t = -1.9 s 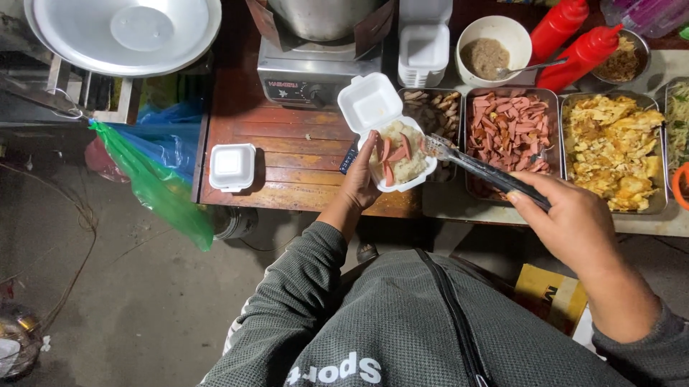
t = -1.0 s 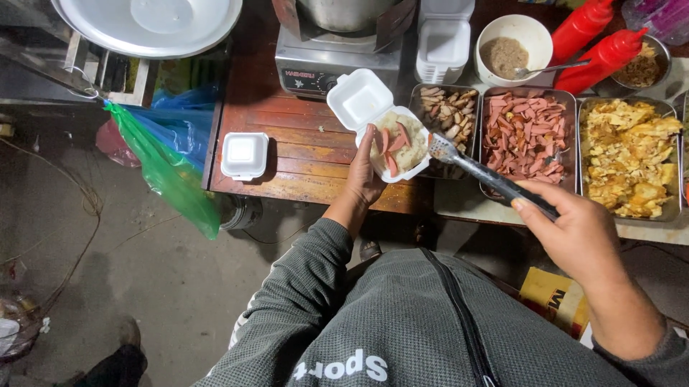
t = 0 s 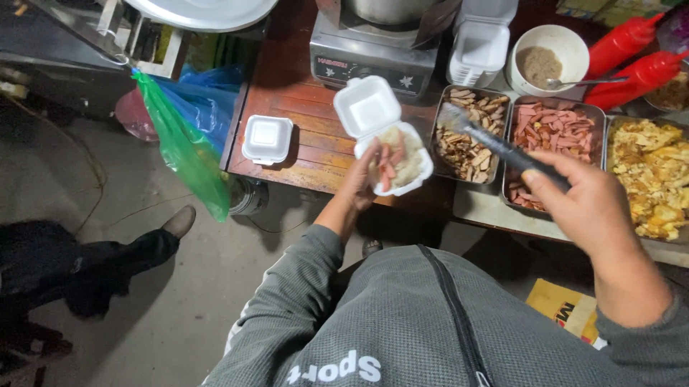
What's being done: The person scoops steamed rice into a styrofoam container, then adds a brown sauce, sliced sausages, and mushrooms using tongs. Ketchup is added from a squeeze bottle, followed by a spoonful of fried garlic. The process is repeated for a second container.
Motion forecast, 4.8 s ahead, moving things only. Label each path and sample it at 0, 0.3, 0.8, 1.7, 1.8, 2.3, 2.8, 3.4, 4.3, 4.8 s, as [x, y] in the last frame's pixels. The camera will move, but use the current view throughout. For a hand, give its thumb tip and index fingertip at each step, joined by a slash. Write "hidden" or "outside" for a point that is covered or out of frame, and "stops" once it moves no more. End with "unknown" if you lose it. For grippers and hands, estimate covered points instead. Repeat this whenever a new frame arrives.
open white styrofoam container with rice: [383, 138] [365, 149] [379, 152] [412, 137] [411, 140] [403, 147] [421, 144] [420, 139] [418, 139] [412, 128]
metal tongs: [504, 149] [511, 162] [506, 165] [492, 170] [511, 159] [513, 116] [511, 96] [493, 110] [528, 119] [540, 123]
left hand: [381, 141]/[389, 160] [359, 149]/[372, 149] [372, 150]/[381, 149] [407, 139]/[419, 145] [405, 139]/[419, 143] [394, 141]/[411, 158] [411, 140]/[428, 152] [413, 134]/[428, 147] [410, 140]/[425, 142] [406, 129]/[418, 130]
right hand: [531, 178]/[534, 154] [526, 177]/[529, 174] [522, 182]/[526, 172] [520, 195]/[518, 176] [538, 188]/[533, 166] [522, 133]/[540, 124] [524, 108]/[529, 105] [510, 124]/[511, 118] [543, 129]/[548, 126] [573, 142]/[561, 130]

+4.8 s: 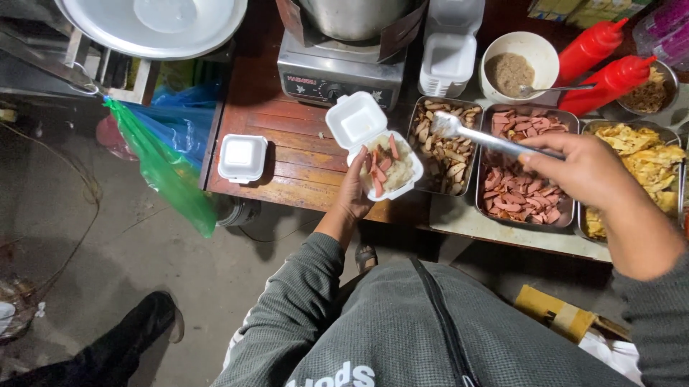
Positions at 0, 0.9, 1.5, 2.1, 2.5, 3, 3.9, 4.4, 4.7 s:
metal tongs: [495, 142] [492, 154] [458, 177] [497, 174] [507, 172] [504, 172] [458, 195] [445, 213] [473, 204]
right hand: [527, 162]/[517, 148] [505, 161]/[506, 153] [486, 186]/[478, 172] [510, 183]/[514, 174] [527, 181]/[529, 174] [522, 189]/[520, 179] [492, 206]/[486, 187] [486, 225]/[483, 207] [517, 229]/[513, 202]

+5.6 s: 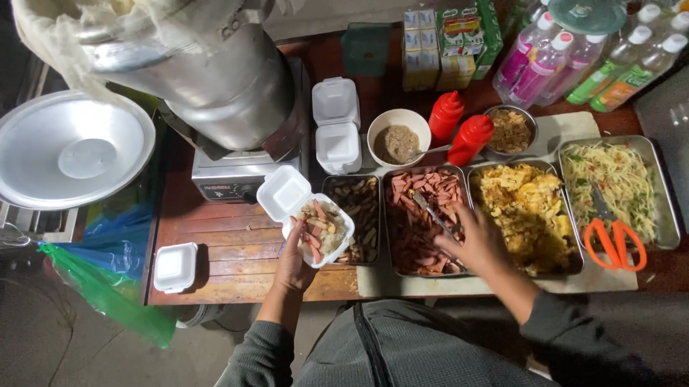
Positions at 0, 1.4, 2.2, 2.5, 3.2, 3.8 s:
open white styrofoam container with rice: [307, 216] [367, 188] [397, 184] [395, 179] [366, 189] [365, 192]
metal tongs: [439, 220] [448, 242] stops
red squeeze bottle: [469, 140] [550, 121] [466, 122] [466, 145] [582, 108] [531, 140]
left hand: [300, 214]/[302, 205] [355, 186]/[377, 183] [375, 179]/[406, 177] [371, 170]/[393, 168] [348, 185]/[367, 180] [344, 175]/[366, 184]
right hand: [436, 241]/[453, 204] [540, 150]/[536, 113] [437, 157]/[451, 123] [430, 179]/[451, 138] [567, 121]/[602, 105] [530, 139]/[529, 117]

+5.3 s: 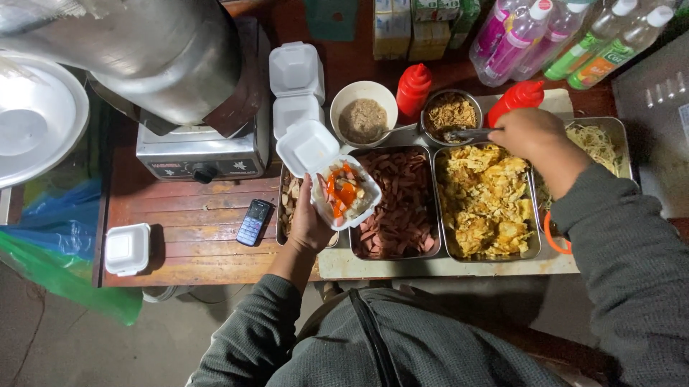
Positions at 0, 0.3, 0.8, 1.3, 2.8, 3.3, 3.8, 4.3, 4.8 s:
open white styrofoam container with rice: [328, 175] [341, 169] [357, 162] [343, 167] [269, 220] [227, 238] [202, 243] [193, 238] [199, 233]
metal tongs: [476, 135] [487, 132] [440, 173] [482, 130] [433, 195] [374, 193] [314, 206] stops
left hand: [307, 173]/[338, 164] [322, 167]/[346, 158] [340, 159]/[368, 157] [325, 165]/[349, 163] [244, 229]/[276, 211] [202, 248]/[234, 228] [168, 245]/[221, 233] [168, 246]/[209, 229] [176, 239]/[213, 222]
right hand: [489, 133]/[503, 146] [510, 137]/[508, 138] [477, 187]/[464, 171] [497, 143]/[505, 149] [451, 210]/[454, 199] [392, 210]/[387, 191] [321, 225]/[327, 212] [330, 228]/[327, 211] [322, 221]/[324, 202]

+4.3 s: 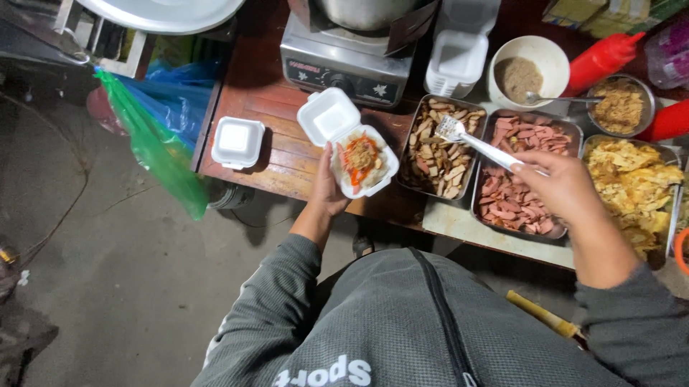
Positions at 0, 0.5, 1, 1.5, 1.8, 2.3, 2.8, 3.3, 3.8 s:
open white styrofoam container with rice: [348, 144] [354, 141] [353, 140] [369, 135] [372, 135] [393, 136] [405, 136] [420, 130] [427, 130]
metal tongs: [490, 151] [465, 150] [488, 150] [456, 167] [462, 170] [551, 190] [558, 186] [562, 181] [503, 172]
left hand: [330, 143]/[358, 141] [337, 139]/[364, 135] [335, 140]/[364, 138] [355, 131]/[380, 131] [357, 130]/[382, 130] [378, 132]/[401, 130] [389, 131]/[413, 132] [403, 127]/[427, 134] [415, 124]/[439, 131]
right hand: [518, 173]/[512, 155] [486, 167]/[488, 149] [516, 171]/[511, 152] [487, 188]/[479, 167] [493, 190]/[486, 169] [569, 210]/[575, 203] [574, 208]/[575, 201] [591, 209]/[588, 193] [532, 203]/[528, 178]

